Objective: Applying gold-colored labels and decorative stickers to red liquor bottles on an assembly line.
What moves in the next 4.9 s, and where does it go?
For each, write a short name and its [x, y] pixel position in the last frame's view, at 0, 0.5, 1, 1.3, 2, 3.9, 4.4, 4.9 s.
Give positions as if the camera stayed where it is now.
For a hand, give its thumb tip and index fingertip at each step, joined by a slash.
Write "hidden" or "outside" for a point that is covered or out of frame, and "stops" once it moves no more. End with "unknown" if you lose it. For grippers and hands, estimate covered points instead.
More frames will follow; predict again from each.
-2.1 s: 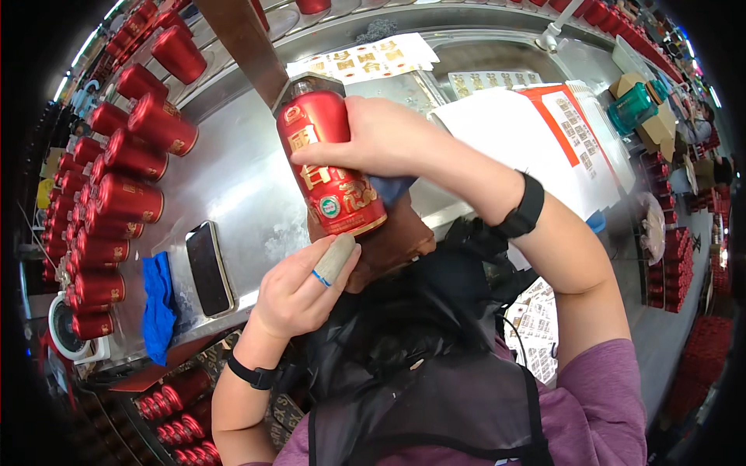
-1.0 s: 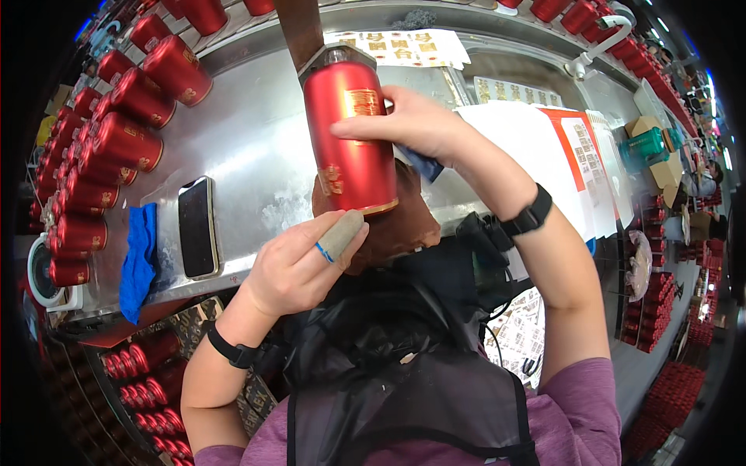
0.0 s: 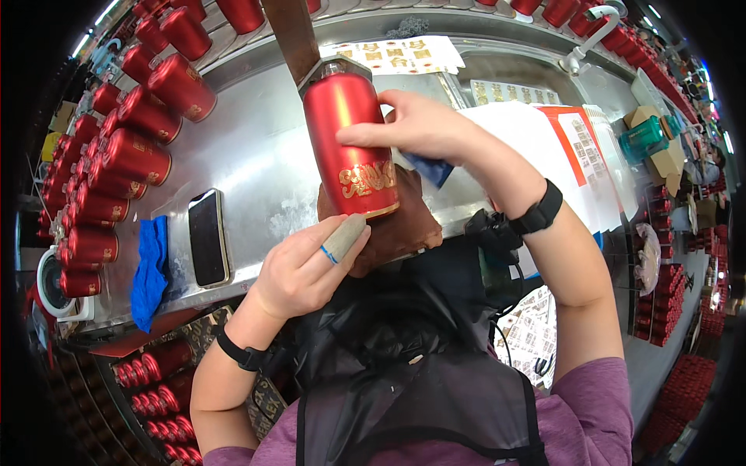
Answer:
red bottle with gold characters and ornate band: [351, 142] [350, 142] [349, 143] [346, 137] [250, 261] hidden hidden hidden
blue squeegee card: [431, 169] [429, 150] [416, 162] [460, 155] hidden [545, 97] [519, 94] [541, 123]
large white paper sheet: [521, 146] [521, 146] [521, 146] [521, 146] [521, 146] [521, 146] [521, 146] [523, 168]
right hand: [343, 140]/[361, 119] [346, 123]/[351, 131] [339, 119]/[348, 127] [411, 84]/[407, 107] [537, 86]/[509, 116] [514, 90]/[512, 82] [493, 93]/[493, 86] [508, 110]/[503, 103]

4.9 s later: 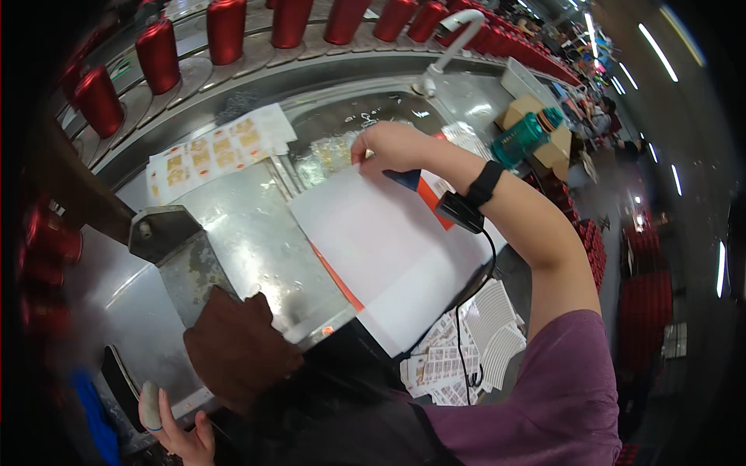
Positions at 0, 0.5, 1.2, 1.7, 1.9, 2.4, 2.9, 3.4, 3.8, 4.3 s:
plain red bottle: hidden hidden hidden hidden hidden hidden [220, 30] [249, 28] [170, 269] [220, 319]
blue squeegee card: [403, 178] hidden hidden [595, 224] [581, 236] [480, 136] [252, 32] [271, 36] [272, 106] [314, 324]
large white paper sheet: [385, 250] [415, 280] [427, 261] [590, 182] [596, 211] hidden hidden hidden hidden hidden
left hand: [192, 410]/[154, 388] [235, 417]/[198, 392] [218, 419]/[194, 400] [187, 409]/[161, 388] [193, 414]/[163, 392] [175, 403]/[153, 380] [152, 411]/[122, 393] [129, 415]/[103, 400] [122, 370]/[168, 259] [197, 309]/[191, 281]
right hand: [364, 176]/[359, 165] [464, 302]/[451, 282] [443, 302]/[431, 289] [615, 193]/[609, 203] [600, 212]/[597, 223] [553, 173]/[555, 173] [215, 25]/[247, 4] [236, 16]/outside [221, 250]/[141, 136] [219, 312]/[212, 247]

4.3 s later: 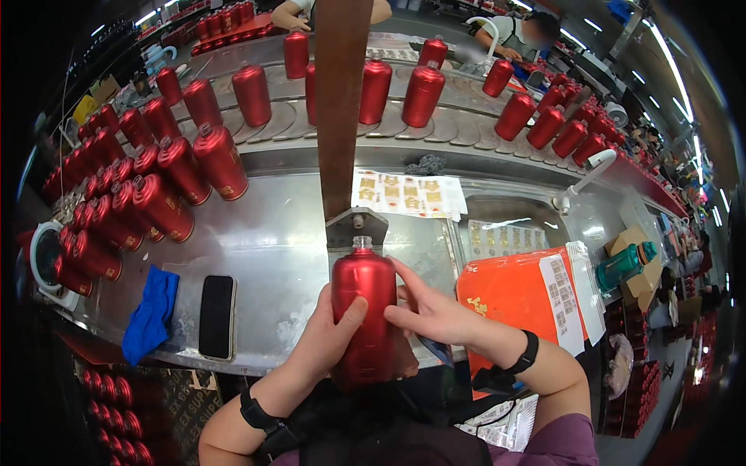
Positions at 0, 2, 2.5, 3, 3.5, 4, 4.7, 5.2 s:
plain red bottle: hidden [324, 85] [351, 87] [437, 88] [375, 314] [431, 124] hidden hidden
blue squeegee card: [436, 347] [369, 114] [415, 112] [480, 116] [458, 310] [473, 158] [359, 108] [307, 92]
left hand: [365, 300]/[353, 278] [142, 452]/[105, 410] unknown
right hand: [383, 309]/[384, 266] [333, 85]/[349, 65] [335, 68]/[366, 46] [430, 73]/[435, 46] [409, 294]/[386, 236] [430, 113]/[454, 85] [413, 68]/[438, 45] [271, 88]/[269, 45]

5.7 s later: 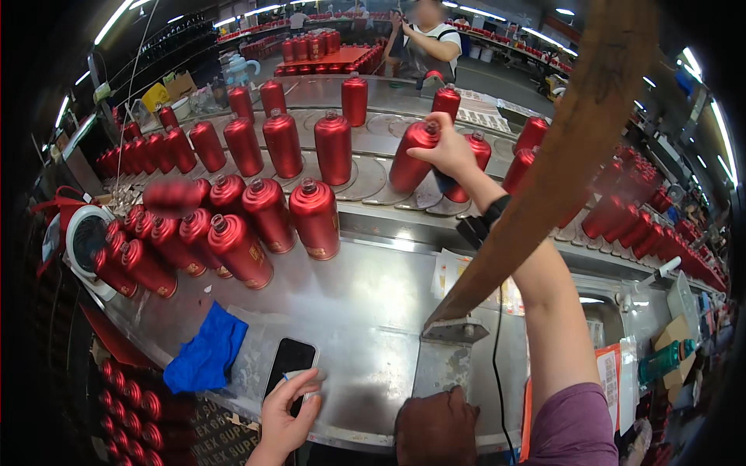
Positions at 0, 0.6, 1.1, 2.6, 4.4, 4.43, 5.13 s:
red liquor bottle: [414, 156] [544, 415] [449, 403] [455, 389] [449, 384] stops
blue squeegee card: [444, 181] [596, 429] [497, 416] [539, 305] [509, 387] [508, 387] [513, 381]
gold character decal: hidden hidden hidden [525, 284] [454, 379] stops
left hand: [314, 399]/[312, 371] outside/[496, 363] [446, 418]/[427, 356] [452, 417]/[428, 345] [460, 400]/[424, 339] [460, 399]/[424, 338] unknown
right hand: [410, 151]/[429, 117] [542, 403]/[564, 316] [454, 386]/[456, 348] [529, 284]/[537, 288] [466, 357]/[466, 349] stops

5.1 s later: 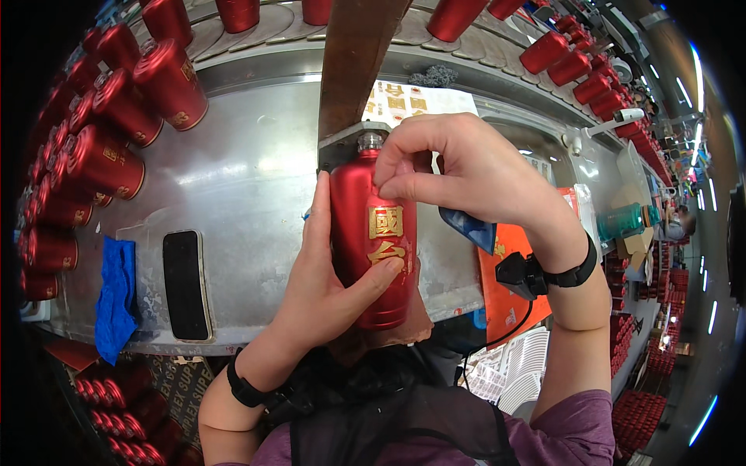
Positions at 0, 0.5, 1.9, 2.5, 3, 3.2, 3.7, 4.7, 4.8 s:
blue squeegee card: [470, 228] [468, 226] [457, 305] [447, 306] [446, 300] stops
right hand: [394, 192]/[394, 183] [391, 189]/[391, 179] [400, 257]/[398, 193] [391, 265]/[393, 192] [395, 241]/[392, 191] [401, 237]/[394, 193] [396, 244]/[394, 192] stops

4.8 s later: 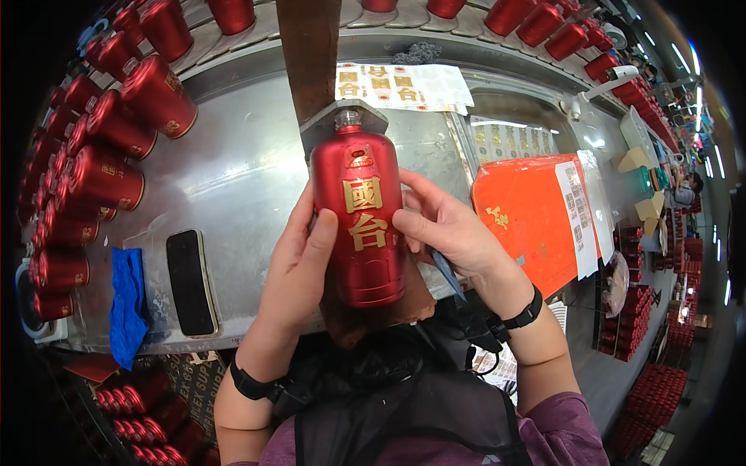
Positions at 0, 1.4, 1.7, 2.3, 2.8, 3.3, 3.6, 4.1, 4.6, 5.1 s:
red liquor bottle: [358, 216] [361, 218] [362, 218] [363, 218] [367, 217] [347, 238] [336, 226] [343, 214] [350, 220] [352, 218]
blue squeegee card: [448, 275] [444, 279] [443, 279] [461, 164] [394, 108] [382, 191] [374, 246] [362, 332] [374, 228] [376, 266]
gold character decal: [364, 199] [365, 204] [365, 204] [368, 206] [372, 205] [339, 236] [326, 207] [341, 201] [354, 200] [364, 199]
left hand: [336, 213]/[327, 172] [350, 146]/[334, 137] [354, 149]/[341, 139] [366, 172]/[340, 144] [370, 172]/[345, 146] [358, 269]/[303, 179] [355, 304]/[297, 206] [368, 303]/[288, 193] [377, 309]/[292, 196] [386, 308]/[294, 194]
right hand: [388, 221]/[382, 172] [384, 231]/[384, 176] [385, 233]/[385, 174] [461, 116]/[434, 121] [377, 126]/[384, 100] [357, 216]/[350, 209] [367, 224]/[365, 218] [379, 293]/[351, 287] [385, 267]/[362, 250] [404, 280]/[369, 262]

